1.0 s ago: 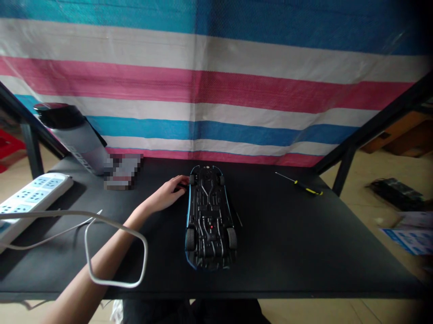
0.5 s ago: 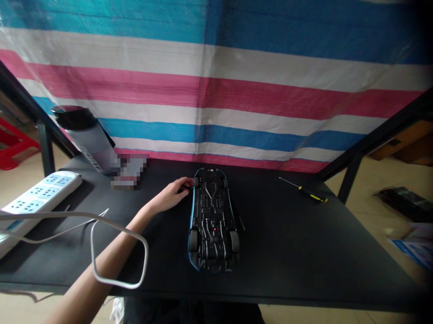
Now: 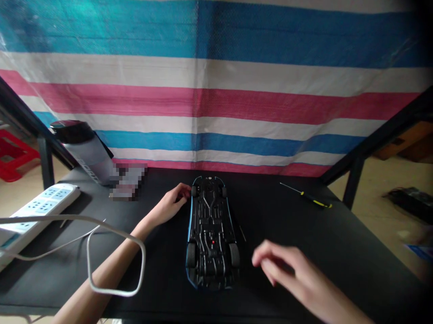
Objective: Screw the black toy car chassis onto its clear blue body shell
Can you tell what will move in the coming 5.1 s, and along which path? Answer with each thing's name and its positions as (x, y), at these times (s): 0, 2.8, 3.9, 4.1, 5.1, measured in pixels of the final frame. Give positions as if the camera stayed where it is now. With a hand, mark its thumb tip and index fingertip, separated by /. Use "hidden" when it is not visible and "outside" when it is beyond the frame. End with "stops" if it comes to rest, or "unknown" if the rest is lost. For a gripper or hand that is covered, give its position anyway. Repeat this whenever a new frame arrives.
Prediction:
black-handled screwdriver: (239, 225) (239, 225) (247, 201) (250, 196) (241, 198)
left hand: (187, 198)/(193, 193) (190, 196)/(191, 195) (195, 194)/(196, 183) (197, 199)/(199, 186) (197, 198)/(199, 185)
right hand: (260, 261)/(254, 268) (274, 172)/(267, 170) (244, 198)/(243, 188) (250, 199)/(258, 186) (236, 198)/(229, 193)

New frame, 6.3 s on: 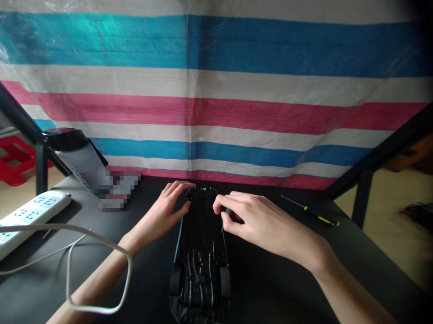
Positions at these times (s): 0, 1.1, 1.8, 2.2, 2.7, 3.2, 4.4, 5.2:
left hand: (192, 204)/(197, 190) (216, 247)/(215, 227) (216, 245)/(220, 230) (215, 245)/(218, 230) (217, 244)/(221, 226) stops
right hand: (224, 215)/(219, 217) (222, 213)/(218, 213) (224, 213)/(212, 198) (222, 212)/(213, 204) (224, 218)/(218, 215) (226, 220)/(219, 219) (226, 216)/(223, 212) (224, 214)/(220, 210)

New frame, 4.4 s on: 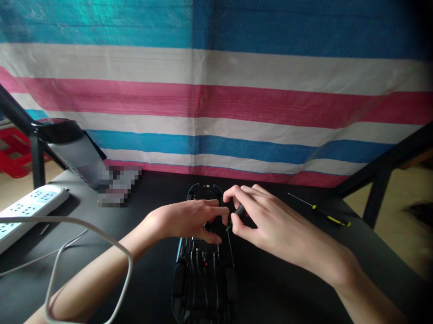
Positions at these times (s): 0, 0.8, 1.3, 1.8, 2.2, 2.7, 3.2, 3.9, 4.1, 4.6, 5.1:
left hand: (221, 244)/(227, 226) (222, 246)/(226, 230) (221, 246)/(226, 228) (221, 246)/(221, 230) (220, 246)/(215, 229) (222, 245)/(220, 228) (221, 245)/(224, 230) (220, 245)/(223, 230) (220, 246)/(221, 230) (220, 245)/(217, 229) (222, 244)/(229, 230)
right hand: (233, 216)/(229, 212) (231, 215)/(226, 210) (230, 217)/(223, 213) (228, 216)/(225, 215) (224, 211)/(225, 215) (234, 220)/(227, 219) (232, 217)/(226, 216) (229, 215)/(230, 217) (228, 212)/(229, 214) (225, 216)/(224, 216) (247, 217)/(237, 209)

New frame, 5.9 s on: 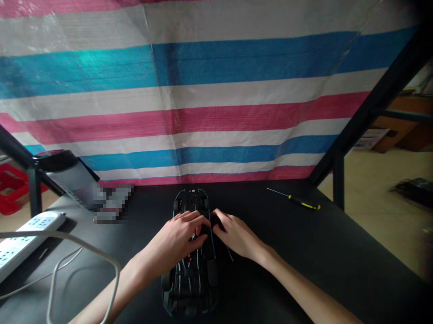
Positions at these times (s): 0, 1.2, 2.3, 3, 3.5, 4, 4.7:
black-handled screwdriver: (224, 238) (222, 233) (221, 232) (221, 233) (223, 229) (230, 210) (169, 206)
left hand: (208, 236)/(211, 228) (209, 230)/(209, 231) (209, 230)/(208, 230) (205, 226)/(206, 226) (211, 223)/(211, 226) (204, 205)/(208, 205) (172, 224)/(178, 191)
right hand: (215, 225)/(210, 221) (215, 224)/(210, 220) (215, 225)/(209, 219) (214, 228)/(209, 221) (217, 223)/(211, 217) (228, 204)/(227, 202) (161, 212)/(166, 215)

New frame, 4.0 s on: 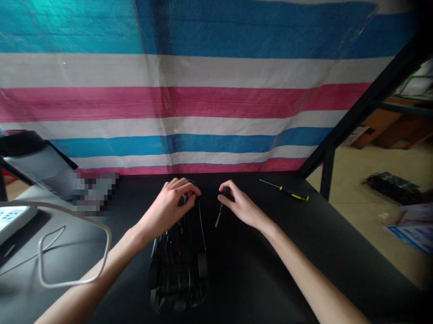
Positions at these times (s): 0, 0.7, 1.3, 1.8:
black-handled screwdriver: (223, 202) (156, 199) (152, 206) (152, 210)
left hand: (195, 197)/(200, 196) (160, 217)/(167, 181) stops
right hand: (220, 196)/(220, 193) (146, 206)/(152, 209) (148, 212)/(149, 210) (151, 211)/(147, 215)

